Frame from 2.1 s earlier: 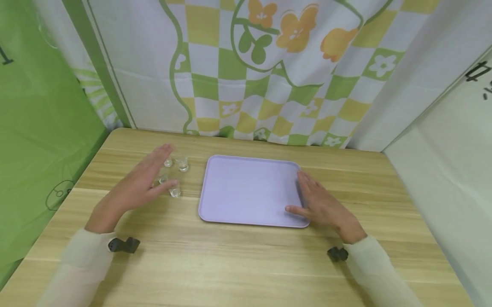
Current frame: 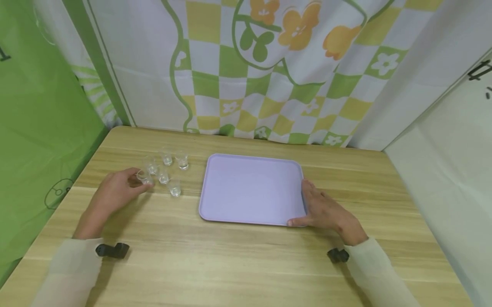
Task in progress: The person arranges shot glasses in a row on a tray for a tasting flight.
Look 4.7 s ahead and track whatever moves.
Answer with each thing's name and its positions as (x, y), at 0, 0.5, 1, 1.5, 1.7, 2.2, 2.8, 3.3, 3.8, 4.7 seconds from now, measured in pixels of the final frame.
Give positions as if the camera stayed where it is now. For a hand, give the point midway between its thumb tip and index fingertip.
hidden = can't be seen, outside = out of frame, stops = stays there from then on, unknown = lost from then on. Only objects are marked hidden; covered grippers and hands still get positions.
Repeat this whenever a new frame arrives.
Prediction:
clear shot glass: (145, 178) (145, 178) (143, 179) (142, 176) (141, 174) (144, 168) (152, 162) (169, 161) (191, 164) (225, 175)
left hand: (153, 178) (153, 179) (152, 179) (151, 176) (150, 176) (152, 169) (160, 165) (176, 164) (197, 167) (230, 179)

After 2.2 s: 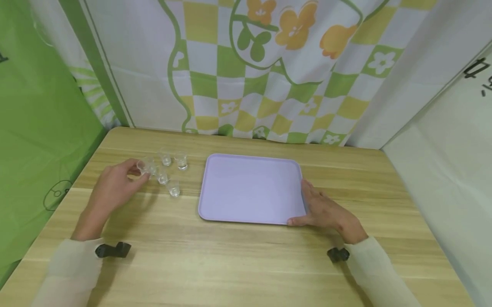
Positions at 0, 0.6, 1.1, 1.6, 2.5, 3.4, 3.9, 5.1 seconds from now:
clear shot glass: (143, 168) (151, 162) (167, 162) (189, 164) (224, 174) (249, 180) (260, 180) (286, 181)
left hand: (151, 169) (158, 165) (175, 164) (196, 167) (229, 178) (252, 184) (263, 184) (290, 183)

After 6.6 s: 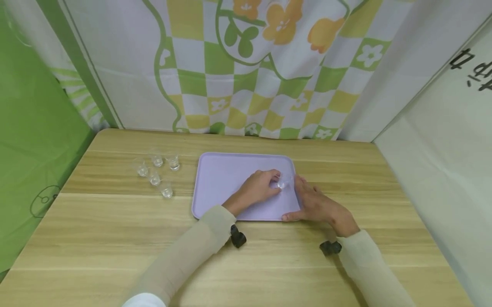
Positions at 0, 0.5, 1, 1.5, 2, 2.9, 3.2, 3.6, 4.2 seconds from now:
left hand: (283, 181) (282, 181) (277, 181) (269, 181) (254, 182) (217, 176) (206, 178) (189, 178) (177, 180)

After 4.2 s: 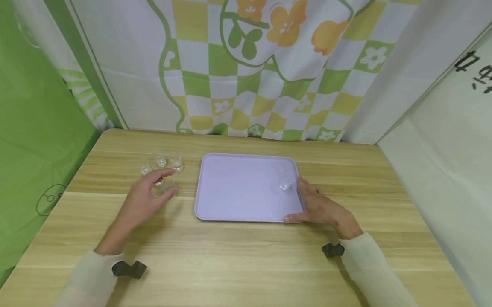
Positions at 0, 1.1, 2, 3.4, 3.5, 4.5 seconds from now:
clear shot glass: (169, 188) (168, 187) (170, 186) (208, 177) (212, 176) (239, 175)
left hand: (180, 180) (179, 184) (179, 184) (217, 177) (221, 176) (246, 176)

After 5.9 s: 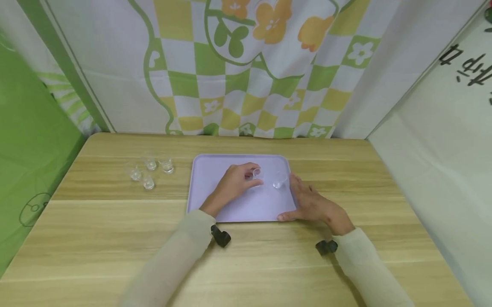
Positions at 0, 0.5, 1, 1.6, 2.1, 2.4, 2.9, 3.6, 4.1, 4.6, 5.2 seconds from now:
clear shot glass: (257, 175) (263, 175) (265, 177) (264, 180) stops
left hand: (265, 176) (270, 176) (272, 179) (272, 179) (271, 176) (266, 175) (255, 175) (236, 176) (213, 175) (192, 173) (173, 174)

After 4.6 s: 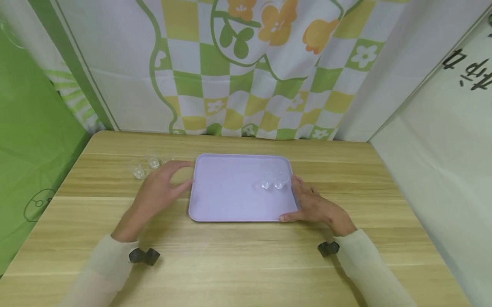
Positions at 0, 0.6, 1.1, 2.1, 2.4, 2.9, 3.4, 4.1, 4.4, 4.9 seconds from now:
left hand: (195, 172) (176, 172) (165, 173) (161, 174) (161, 175) (160, 175) (160, 176) (162, 176) (163, 175) (167, 175)

